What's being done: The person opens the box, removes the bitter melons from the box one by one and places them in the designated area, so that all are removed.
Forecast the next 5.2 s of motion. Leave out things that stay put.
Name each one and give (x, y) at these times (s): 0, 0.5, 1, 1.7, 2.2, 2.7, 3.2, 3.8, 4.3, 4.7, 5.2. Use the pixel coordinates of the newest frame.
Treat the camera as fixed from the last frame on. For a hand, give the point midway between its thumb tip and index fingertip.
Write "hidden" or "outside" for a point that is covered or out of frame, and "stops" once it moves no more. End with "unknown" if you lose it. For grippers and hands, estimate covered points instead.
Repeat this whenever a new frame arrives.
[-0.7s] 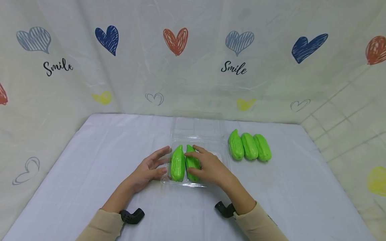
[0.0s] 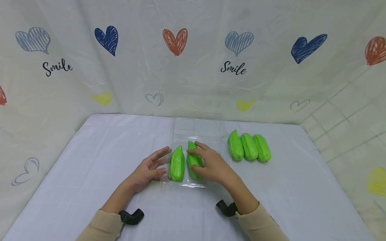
green bitter melon: (194, 161) (198, 156) (206, 149) (218, 141) (227, 138) (236, 134) (243, 132) (245, 132) (246, 138) (247, 144) (248, 150)
right hand: (195, 160) (198, 156) (206, 150) (219, 141) (228, 137) (238, 132) (244, 130) (247, 131) (249, 138) (250, 143) (251, 148)

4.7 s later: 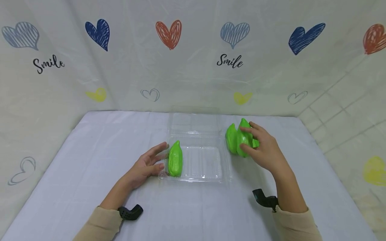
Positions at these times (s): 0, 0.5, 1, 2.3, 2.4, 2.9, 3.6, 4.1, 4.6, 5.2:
green bitter melon: (244, 139) (245, 144) (246, 153) (250, 167) stops
right hand: (247, 137) (248, 143) (248, 151) (251, 166) (251, 167) (251, 167) (251, 164) (239, 154) (218, 151) (202, 153)

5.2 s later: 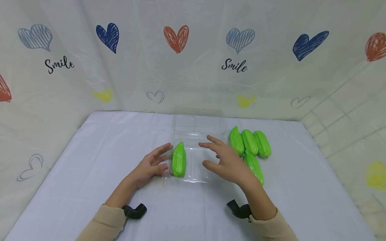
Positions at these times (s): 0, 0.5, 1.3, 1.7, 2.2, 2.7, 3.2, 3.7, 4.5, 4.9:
green bitter melon: (179, 161) (179, 161) (179, 161) (179, 161) (179, 161) (179, 160) (179, 160) (180, 160) (183, 157) (185, 154)
right hand: (206, 154) (196, 155) (188, 157) (184, 159) (183, 161) (179, 164) (179, 165) (181, 164) (185, 162) (187, 160)

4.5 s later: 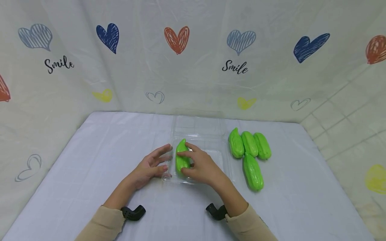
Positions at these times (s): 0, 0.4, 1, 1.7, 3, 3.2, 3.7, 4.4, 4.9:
green bitter melon: (182, 158) (184, 156) (190, 150) (199, 145) (212, 146) (215, 146) (221, 147) (229, 148) (234, 150)
right hand: (184, 163) (186, 161) (192, 157) (201, 151) (215, 152) (218, 152) (223, 153) (232, 155) (237, 156)

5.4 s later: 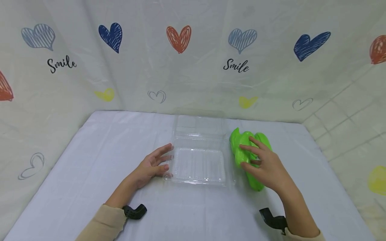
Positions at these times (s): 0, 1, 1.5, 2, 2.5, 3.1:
green bitter melon: (242, 151) (256, 154) (262, 157) (268, 160) (271, 161) (271, 166)
right hand: (246, 156) (260, 159) (266, 161) (271, 164) (275, 167) (276, 172)

